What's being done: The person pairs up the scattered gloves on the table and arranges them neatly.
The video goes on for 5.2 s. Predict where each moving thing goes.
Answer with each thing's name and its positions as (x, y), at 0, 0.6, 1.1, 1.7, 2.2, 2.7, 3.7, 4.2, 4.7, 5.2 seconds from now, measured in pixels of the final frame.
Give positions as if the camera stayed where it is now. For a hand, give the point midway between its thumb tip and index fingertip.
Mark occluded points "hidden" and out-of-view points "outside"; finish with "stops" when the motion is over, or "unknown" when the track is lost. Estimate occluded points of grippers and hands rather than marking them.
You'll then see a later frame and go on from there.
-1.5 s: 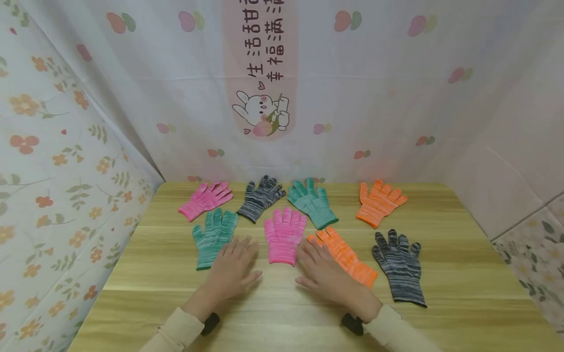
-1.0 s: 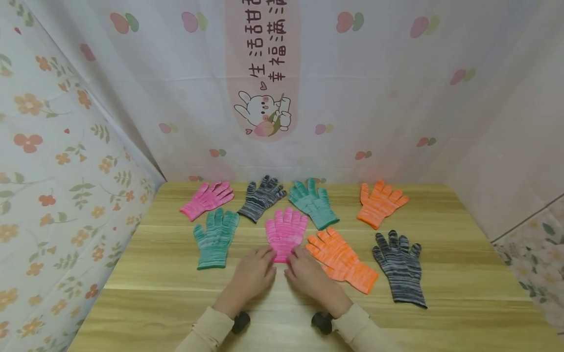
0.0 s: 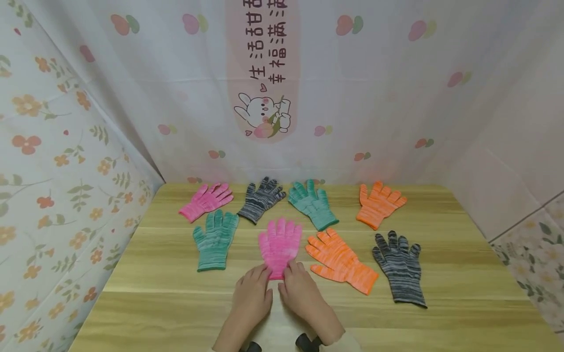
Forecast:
pink knit glove: (279, 248) (258, 262) (246, 266) stops
green knit glove: (215, 240) (215, 240) (215, 240) (204, 230) (203, 225) (197, 231) stops
left hand: (274, 280) (251, 296) (233, 291) (219, 265) (204, 229) (191, 220) (193, 221) (191, 202) (200, 200) (190, 224)
right hand: (286, 282) (262, 303) (247, 310) stops

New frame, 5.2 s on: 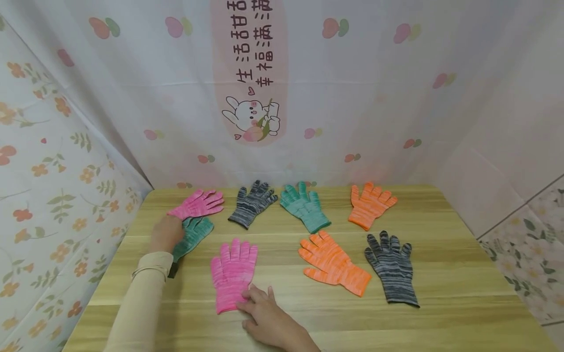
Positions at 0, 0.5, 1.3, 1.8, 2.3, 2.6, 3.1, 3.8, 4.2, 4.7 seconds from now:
pink knit glove: (196, 205) (199, 197) (222, 209) (232, 223) (239, 254) (237, 283) (234, 269) stops
left hand: (179, 231) (186, 205) (226, 192) (239, 207) (242, 240) (244, 278) (246, 297) (224, 299) (225, 293) (237, 279)

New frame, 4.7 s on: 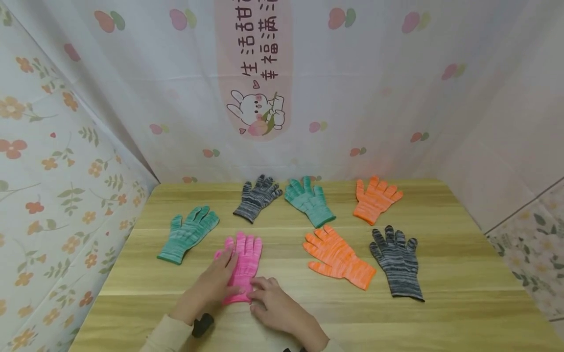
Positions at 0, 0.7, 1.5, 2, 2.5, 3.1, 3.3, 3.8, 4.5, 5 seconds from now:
pink knit glove: (241, 266) (236, 263) (229, 262) (222, 261) stops
orange knit glove: (337, 257) (337, 257) (337, 257) (337, 257) (336, 256) (296, 264) (290, 264) (282, 257) (278, 255) (277, 254)
left hand: (242, 272) (249, 270) (248, 268) (280, 282) (311, 298) (295, 295) (282, 294) (273, 275) (268, 275) (268, 276)
right hand: (250, 304) (247, 307) (248, 309) (291, 282) (351, 280) (305, 290) (298, 289) (286, 281) (283, 281) (287, 276)

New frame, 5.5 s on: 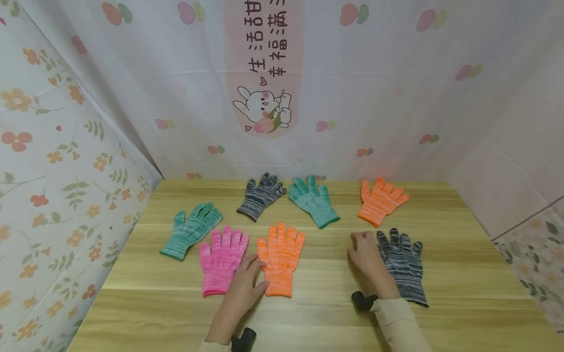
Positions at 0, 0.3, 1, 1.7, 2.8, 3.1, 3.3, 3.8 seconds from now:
orange knit glove: (381, 200) (381, 200) (377, 203) (364, 232) (319, 228) (289, 223) (279, 240) (280, 251)
right hand: (354, 242) (373, 230) (373, 234) (352, 259) (331, 238) (300, 237) (287, 261) (284, 284)

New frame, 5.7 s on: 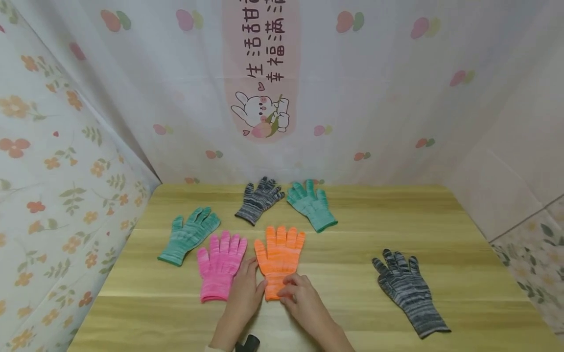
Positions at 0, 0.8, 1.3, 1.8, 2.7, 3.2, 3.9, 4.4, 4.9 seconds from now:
dark gray striped glove: (408, 290) (408, 290) (408, 290) (408, 288) (352, 279) (344, 270) stops
left hand: (266, 272) (278, 284) (277, 285) (318, 299) (347, 303) (336, 292) (334, 286) (335, 286) (309, 269)
right hand: (281, 301) (286, 298) (318, 296) (421, 307) (353, 293) (355, 285) (355, 280) (356, 283) (355, 284)

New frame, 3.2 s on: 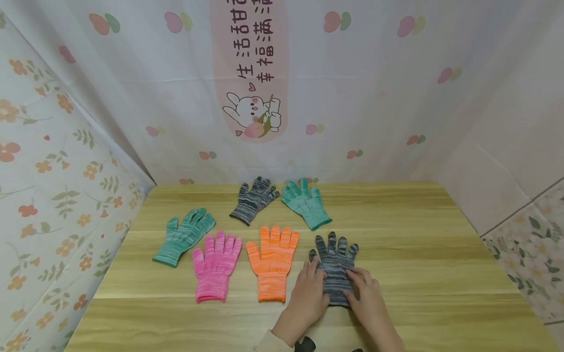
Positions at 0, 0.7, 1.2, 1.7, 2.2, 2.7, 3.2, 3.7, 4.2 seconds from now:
dark gray striped glove: (254, 199) (254, 199) (254, 199) (254, 199) (254, 199) (254, 199) (255, 199) (258, 195) (312, 207)
left hand: (330, 289) (328, 283) (329, 283) (302, 267) (241, 246) (245, 228) (248, 225) (257, 188) (317, 188)

